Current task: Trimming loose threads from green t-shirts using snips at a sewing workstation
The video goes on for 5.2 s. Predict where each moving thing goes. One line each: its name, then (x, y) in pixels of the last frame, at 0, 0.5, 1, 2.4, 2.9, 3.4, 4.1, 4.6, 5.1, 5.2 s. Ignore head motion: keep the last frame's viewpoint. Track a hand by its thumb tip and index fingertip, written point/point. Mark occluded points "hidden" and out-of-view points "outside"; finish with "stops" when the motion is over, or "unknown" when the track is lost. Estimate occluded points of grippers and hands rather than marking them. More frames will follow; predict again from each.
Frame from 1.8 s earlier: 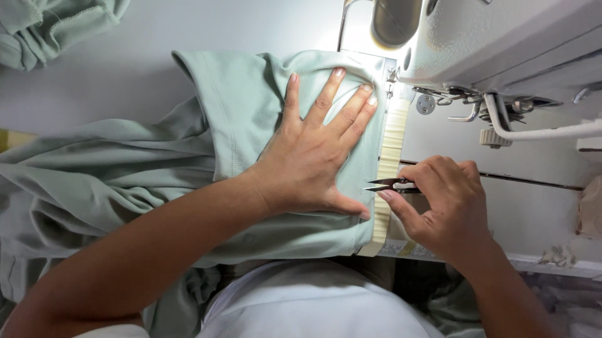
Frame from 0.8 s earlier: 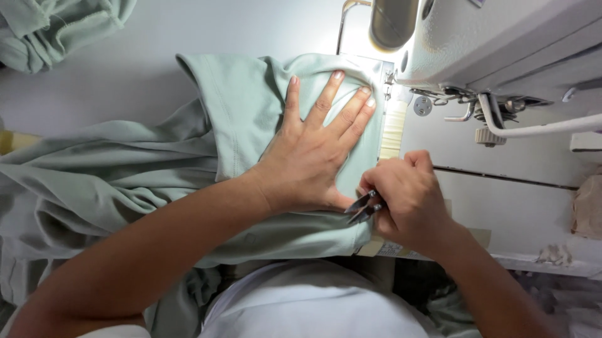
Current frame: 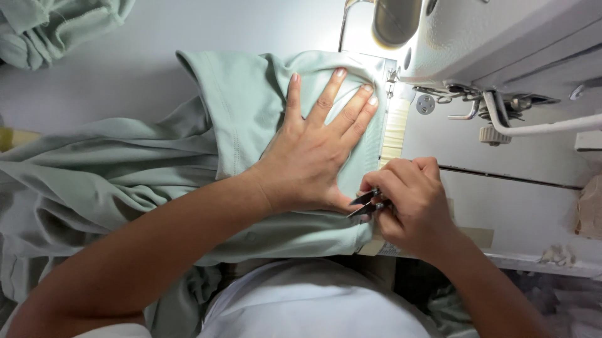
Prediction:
black thread snips: (371, 203) (379, 203) (421, 213) (389, 192) (408, 196) (388, 181) stops
left hand: (366, 209)/(374, 101) (369, 216)/(373, 100) (365, 208)/(378, 123) (367, 173)/(360, 172) (376, 190)/(374, 149) (373, 205)/(379, 130) stops
right hand: (383, 196)/(367, 192) (382, 203)/(375, 197) (406, 221)/(410, 202) (397, 200)/(401, 197) (401, 203)/(410, 189) (380, 182)/(402, 182) (382, 182)/(400, 182) (382, 183)/(399, 184) stops

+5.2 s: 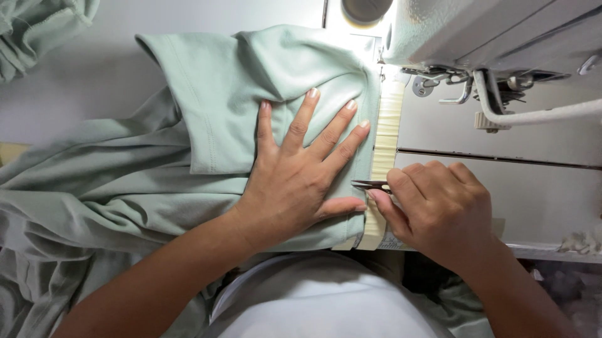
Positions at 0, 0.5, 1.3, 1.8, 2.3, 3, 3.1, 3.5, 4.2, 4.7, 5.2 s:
black thread snips: (378, 186) (381, 184) (428, 199) (389, 195) (402, 193) (392, 197) (390, 197) (384, 199) (376, 188) (377, 181) (362, 203)
left hand: (367, 208)/(368, 127) (367, 208)/(367, 128) (352, 188)/(339, 164) (345, 190)/(340, 187) (339, 179)/(336, 169) (356, 186)/(365, 141) (363, 203)/(369, 131) (359, 217)/(364, 124) (359, 218)/(367, 125) (360, 217)/(366, 124) (355, 216)/(364, 122)
right hand: (372, 189)/(392, 182) (373, 187)/(389, 181) (390, 199)/(406, 182) (364, 191)/(367, 200) (378, 189)/(383, 196) outside outside (378, 200)/(396, 197) (366, 187)/(389, 192) (366, 185)/(390, 188) (382, 192)/(366, 192)

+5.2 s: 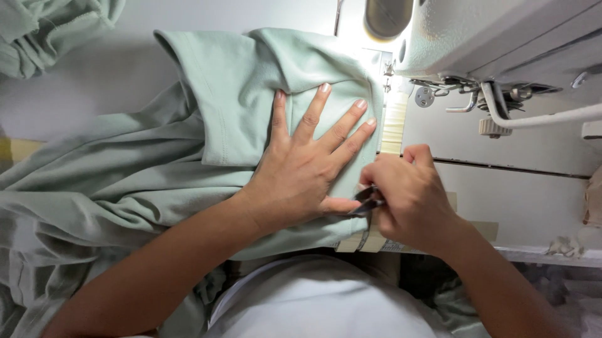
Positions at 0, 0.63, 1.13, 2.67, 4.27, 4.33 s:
black thread snips: (368, 200) (394, 192) outside hidden hidden outside
light green t-shirt: (197, 169) (197, 169) (197, 169) (190, 173) (195, 181) (198, 183)
left hand: (360, 213)/(371, 124) (369, 218)/(373, 126) (370, 174)/(360, 151) (352, 193)/(347, 194) (354, 223)/(359, 213) (362, 230)/(362, 220)
right hand: (387, 190)/(372, 189) (403, 185)/(392, 179) outside (366, 190)/(358, 198) (577, 224)/(574, 196) (541, 223)/(533, 197)

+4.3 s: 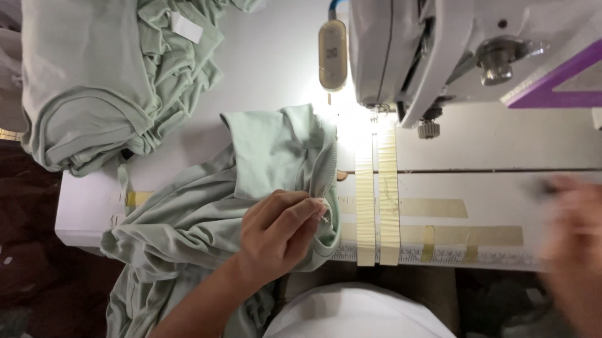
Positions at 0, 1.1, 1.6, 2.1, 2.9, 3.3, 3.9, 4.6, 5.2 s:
black thread snips: (547, 188) (351, 227) (581, 211) outside outside outside hidden hidden hidden
light green t-shirt: (230, 203) (231, 202) (256, 212) (254, 231) (237, 166) (250, 160) (238, 174) (236, 164) (253, 155)
left hand: (320, 213)/(320, 206) (326, 233)/(327, 222) (299, 157)/(296, 142) (290, 169)/(290, 158) (345, 141)/(333, 132) (370, 177)/(368, 127) (352, 167)/(346, 174) (352, 145)/(356, 119) (387, 151)/(379, 107)
right hand: (517, 209)/(508, 187) (350, 238)/(346, 222) unknown

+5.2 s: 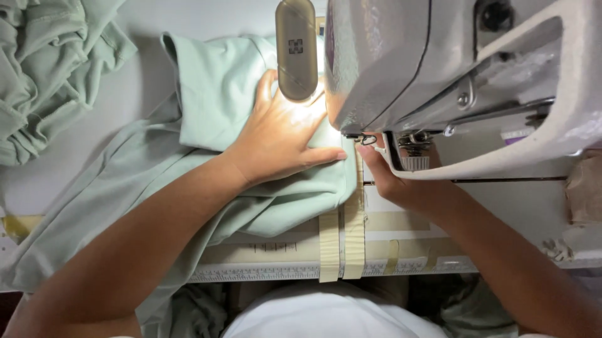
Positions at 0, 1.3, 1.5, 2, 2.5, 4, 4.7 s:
light green t-shirt: (179, 155) (185, 143) (187, 143) (190, 154) (191, 151) (222, 174) (163, 145)
left hand: (347, 154)/(339, 99) (316, 117)/(329, 88) (317, 116)/(328, 87) (324, 117)/(330, 79) (321, 116)/(327, 77) (208, 152)/(175, 96) (317, 190)/(322, 178)
right hand: (367, 152)/(363, 139) (359, 177)/(343, 153) (359, 174)/(341, 154) (359, 176)/(342, 156) (359, 172)/(342, 153) (364, 170)/(347, 152) (354, 164)/(343, 159)

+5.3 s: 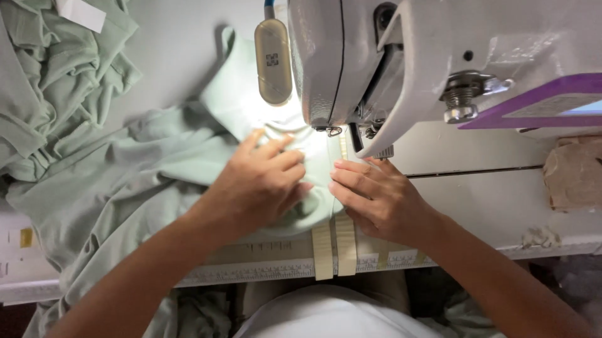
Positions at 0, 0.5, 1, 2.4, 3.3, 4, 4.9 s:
light green t-shirt: (174, 174) (184, 167) (192, 169) (186, 145) (183, 154) (193, 155) (191, 195)
left hand: (313, 187)/(298, 183) (308, 181)/(325, 160) (341, 213)/(323, 219) (308, 161)/(319, 148) (306, 174)/(325, 154) (334, 235)/(320, 240) (337, 228)/(341, 223)
right hand: (342, 200)/(331, 192) (344, 199)/(331, 190) (342, 197)/(333, 193) (341, 198)/(326, 183) (341, 187)/(327, 177) (345, 174)/(331, 163) (342, 201)/(335, 187)

